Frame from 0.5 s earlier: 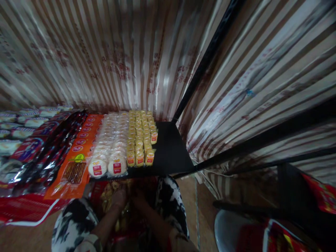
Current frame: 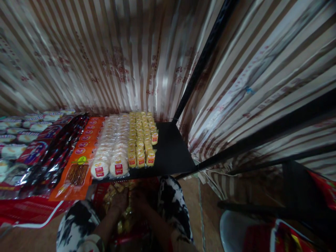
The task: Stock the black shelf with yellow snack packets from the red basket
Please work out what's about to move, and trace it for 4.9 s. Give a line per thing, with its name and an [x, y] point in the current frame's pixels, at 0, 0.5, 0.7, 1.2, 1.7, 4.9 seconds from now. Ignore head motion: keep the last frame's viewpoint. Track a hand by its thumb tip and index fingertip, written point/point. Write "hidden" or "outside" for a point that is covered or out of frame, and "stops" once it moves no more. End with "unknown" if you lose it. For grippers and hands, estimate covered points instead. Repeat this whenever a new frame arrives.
yellow snack packet: hidden [128, 190] [131, 187] [156, 186] [167, 157] [155, 142]
right hand: [130, 197]/[129, 196] [130, 193]/[129, 188] [132, 191]/[132, 185] [158, 194]/[159, 187] [170, 159]/[170, 150] [134, 199]/[131, 198]

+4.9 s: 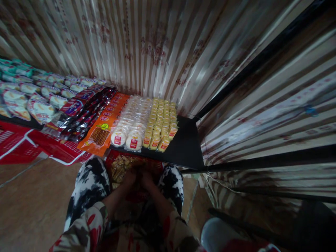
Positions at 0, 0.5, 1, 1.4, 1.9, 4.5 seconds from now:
yellow snack packet: hidden hidden hidden [156, 169] [180, 152] [171, 136]
right hand: [139, 174]/[135, 172] [140, 175]/[136, 172] [143, 174]/[142, 168] [156, 173]/[155, 166] [180, 155]/[181, 150] [182, 142]/[181, 138]

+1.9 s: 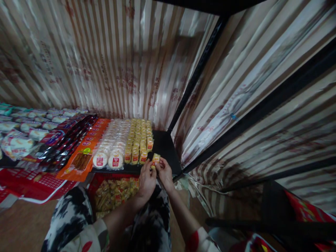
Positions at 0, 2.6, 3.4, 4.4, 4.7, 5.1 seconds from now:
yellow snack packet: [156, 160] [149, 148] stops
yellow snack packet: hidden hidden hidden hidden [126, 190] [135, 181]
left hand: [154, 169]/[154, 162] [154, 163]/[153, 157] [115, 198]/[116, 199] [117, 194]/[119, 190] [121, 196]/[125, 184] [134, 186]/[133, 181]
right hand: [156, 163]/[157, 158] [157, 151]/[157, 149] [116, 199]/[114, 202] [125, 191]/[122, 190] [130, 189]/[126, 185] [138, 185]/[140, 177]

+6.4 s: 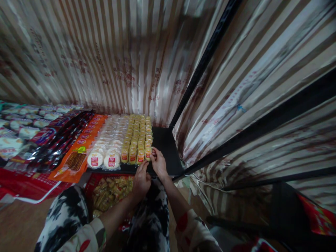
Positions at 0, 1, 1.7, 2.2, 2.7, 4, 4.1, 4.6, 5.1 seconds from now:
yellow snack packet: hidden hidden hidden hidden [119, 195] [152, 162] [151, 160] [148, 159] [148, 158]
left hand: [146, 175]/[149, 163] [142, 169]/[146, 164] [119, 202]/[122, 202] [120, 208]/[125, 200] [116, 188]/[116, 190] [145, 174]/[143, 169] [144, 173]/[143, 168] [141, 168]/[142, 163] [142, 168]/[143, 163]
right hand: [152, 156]/[152, 148] [151, 156]/[150, 151] [129, 195]/[125, 194] [128, 206]/[125, 205] [124, 197]/[120, 190] [152, 165]/[154, 158] [152, 163]/[153, 156] [150, 162]/[150, 153] [149, 162]/[151, 153]

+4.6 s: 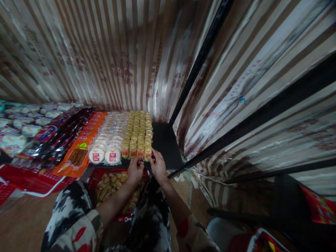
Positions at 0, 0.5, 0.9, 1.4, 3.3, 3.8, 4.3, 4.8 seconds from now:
yellow snack packet: hidden hidden hidden hidden hidden [129, 180] [138, 179] [156, 158]
left hand: [142, 162]/[143, 158] [142, 162]/[143, 157] [146, 162]/[148, 158] [146, 161]/[149, 156] [120, 187]/[120, 193] [124, 174]/[128, 180] [137, 179]/[140, 173] [155, 158]/[158, 150]
right hand: [150, 157]/[150, 148] [149, 157]/[151, 148] [149, 157]/[151, 148] [152, 151]/[152, 146] [121, 193]/[119, 188] [133, 182]/[131, 176] [142, 184]/[142, 174] [157, 162]/[158, 156]

